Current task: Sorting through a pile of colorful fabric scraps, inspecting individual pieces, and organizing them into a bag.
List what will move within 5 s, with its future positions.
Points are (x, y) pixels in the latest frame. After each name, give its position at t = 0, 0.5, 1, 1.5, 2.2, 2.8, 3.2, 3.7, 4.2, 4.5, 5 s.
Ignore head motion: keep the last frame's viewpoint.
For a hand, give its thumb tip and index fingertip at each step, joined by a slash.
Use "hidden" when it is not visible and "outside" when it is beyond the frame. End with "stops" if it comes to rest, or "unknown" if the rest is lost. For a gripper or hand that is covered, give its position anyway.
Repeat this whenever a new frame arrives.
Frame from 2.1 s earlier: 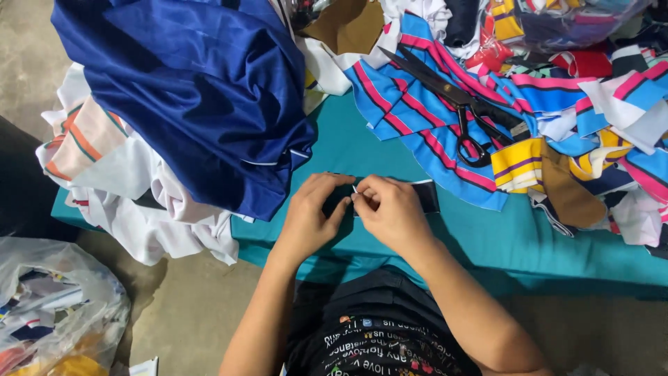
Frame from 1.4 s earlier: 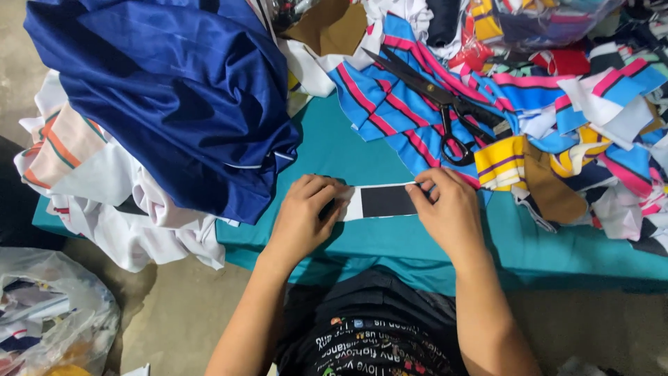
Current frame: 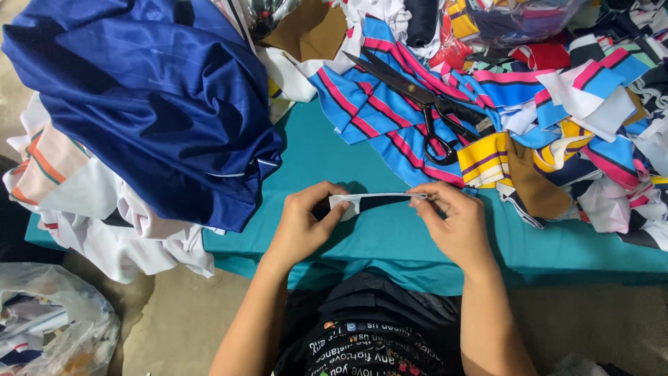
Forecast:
black and white fabric strips: (371, 202) (379, 199) (387, 204) (374, 214) (372, 215) (381, 169) (383, 139) (390, 140) (392, 134) stops
left hand: (345, 204)/(350, 201) (349, 207)/(356, 204) (365, 230)/(360, 227) (358, 222)/(362, 216) (377, 210)/(381, 181) (384, 171)/(384, 167) (382, 131)/(388, 133) (387, 135)/(393, 128) (388, 132)/(393, 122) (390, 141)/(392, 124) (386, 139)/(389, 131)
right hand: (414, 198)/(408, 191) (431, 196)/(422, 192) (426, 197)/(424, 181) (396, 201)/(391, 195) (392, 214)/(392, 206) (397, 155)/(391, 150) (395, 133)/(391, 123) (399, 135)/(397, 122) (400, 136)/(396, 121) (398, 133)/(393, 124) (394, 135)/(390, 123)

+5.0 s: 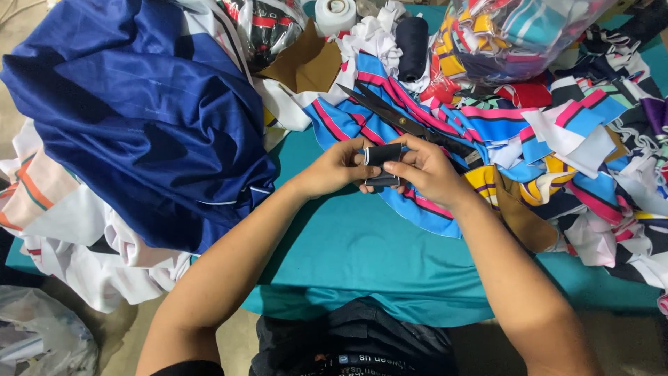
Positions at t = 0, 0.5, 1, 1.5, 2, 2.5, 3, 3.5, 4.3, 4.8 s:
black and white fabric strips: (383, 164) (385, 167) (383, 170) (385, 169) (383, 160) (385, 162) (386, 163) (381, 163) (381, 166) (445, 144)
left hand: (378, 171)/(381, 163) (371, 165)/(382, 158) (379, 176)/(384, 163) (379, 174)/(384, 156) (374, 152)/(381, 151) (378, 173)/(382, 157) (380, 176)/(379, 169) (375, 166)/(380, 161) (377, 166)/(383, 150) (447, 164)/(447, 134)
right hand: (385, 168)/(382, 157) (393, 165)/(382, 156) (386, 164)/(383, 156) (389, 157)/(386, 154) (381, 176)/(384, 155) (395, 148)/(388, 154) (396, 148)/(387, 151) (387, 167)/(379, 154) (385, 170)/(380, 151) (457, 126)/(452, 132)

